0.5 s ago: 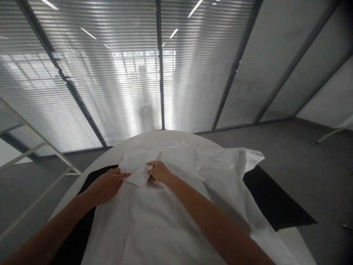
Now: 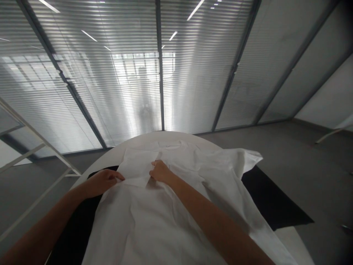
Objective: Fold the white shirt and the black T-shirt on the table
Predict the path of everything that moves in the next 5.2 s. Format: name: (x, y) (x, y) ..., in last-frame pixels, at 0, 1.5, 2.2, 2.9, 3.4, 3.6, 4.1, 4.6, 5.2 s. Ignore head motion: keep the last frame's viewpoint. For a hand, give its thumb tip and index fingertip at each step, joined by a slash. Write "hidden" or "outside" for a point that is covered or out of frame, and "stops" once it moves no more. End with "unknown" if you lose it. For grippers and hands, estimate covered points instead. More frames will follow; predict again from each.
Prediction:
white shirt: (168, 206) (181, 219) (186, 214) (180, 213) (179, 211) (178, 210) (183, 210) (178, 212) (174, 220)
left hand: (115, 181)/(123, 182) (211, 166)/(210, 156) (213, 171)/(214, 161) (190, 156)/(191, 152) (189, 156)/(188, 154) (197, 147)/(194, 146) (209, 142)/(208, 144) (201, 153)/(203, 146) (144, 175)/(144, 165)
right hand: (152, 173)/(149, 171) (244, 151)/(247, 149) (253, 139)/(254, 132) (213, 169)/(208, 161) (224, 174)/(222, 166) (225, 176)/(225, 168) (231, 183)/(228, 171) (233, 180)/(226, 175) (230, 177)/(226, 175)

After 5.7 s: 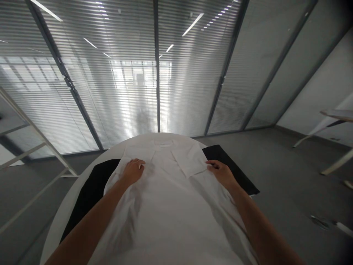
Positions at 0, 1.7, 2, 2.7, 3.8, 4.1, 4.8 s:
white shirt: (168, 202) (159, 207) (144, 202) (142, 194) (136, 188) (135, 189) (142, 191)
left hand: (142, 165)/(145, 164) (166, 147)/(167, 146) (144, 149)/(144, 148) (125, 169)/(122, 169) (115, 168)/(116, 160) (116, 171)/(120, 164) (121, 178)/(119, 168)
right hand: (207, 165)/(206, 162) (201, 250)/(183, 223) outside/(120, 238) (147, 146)/(145, 146) (132, 139)/(131, 139) (127, 146)/(127, 144) (144, 153)/(144, 150)

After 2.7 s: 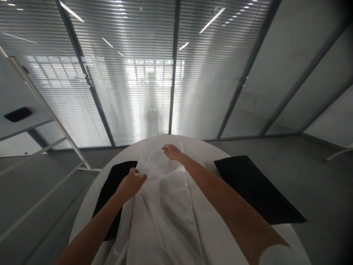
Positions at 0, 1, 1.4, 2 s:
white shirt: (161, 202) (154, 195) (153, 196) (161, 199)
left hand: (145, 174)/(141, 173) (136, 173)/(135, 164) (137, 176)/(139, 168) (140, 184)/(138, 172)
right hand: (166, 151)/(163, 150) (149, 141)/(148, 141) (144, 149)/(144, 146) (161, 158)/(161, 154)

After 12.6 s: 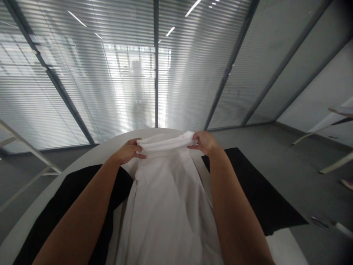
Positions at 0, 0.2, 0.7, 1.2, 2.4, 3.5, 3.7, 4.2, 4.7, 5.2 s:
white shirt: (167, 199) (165, 202) (167, 210) (165, 213) (167, 224) (165, 224) (166, 224) (163, 221) (164, 220) (166, 241)
left hand: (145, 150)/(147, 143) (144, 158)/(145, 153) (136, 172)/(142, 174) (159, 162)/(155, 159) (142, 157)/(135, 152) (144, 164)/(141, 156) (144, 162)/(141, 154) (140, 158)/(143, 146) (132, 151)/(134, 139) (126, 178)/(132, 167)
right hand: (190, 136)/(192, 136) (196, 148)/(194, 146) (194, 155)/(194, 159) (162, 169)/(164, 164) (188, 162)/(193, 156) (184, 160)/(186, 153) (188, 157)/(186, 152) (189, 153)/(192, 153) (199, 142)/(201, 142) (216, 179)/(211, 171)

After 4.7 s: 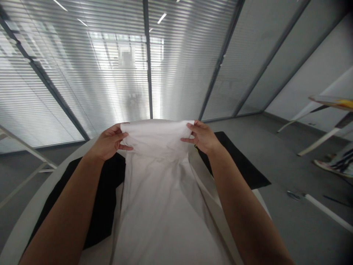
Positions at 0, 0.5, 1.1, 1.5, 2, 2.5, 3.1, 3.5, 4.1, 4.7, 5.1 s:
white shirt: (159, 188) (160, 198) (163, 225) (166, 242) (165, 234) (163, 229) (165, 227) (165, 227) (166, 229) (164, 213) (163, 225)
left hand: (129, 135)/(130, 125) (125, 157)/(130, 149) (109, 214)/(130, 206) (147, 189)/(149, 177) (140, 188)/(137, 174) (150, 177)/(149, 165) (129, 168)/(133, 161) (130, 164)/(131, 157) (137, 173)/(136, 167) (128, 161)/(127, 149) (116, 189)/(122, 171)
right hand: (187, 124)/(189, 125) (200, 151)/(197, 147) (212, 199)/(202, 200) (176, 186)/(173, 172) (178, 183)/(180, 167) (167, 173)/(169, 160) (186, 164)/(186, 155) (189, 161)/(188, 155) (186, 162)/(184, 159) (208, 152)/(204, 149) (214, 166)/(209, 161)

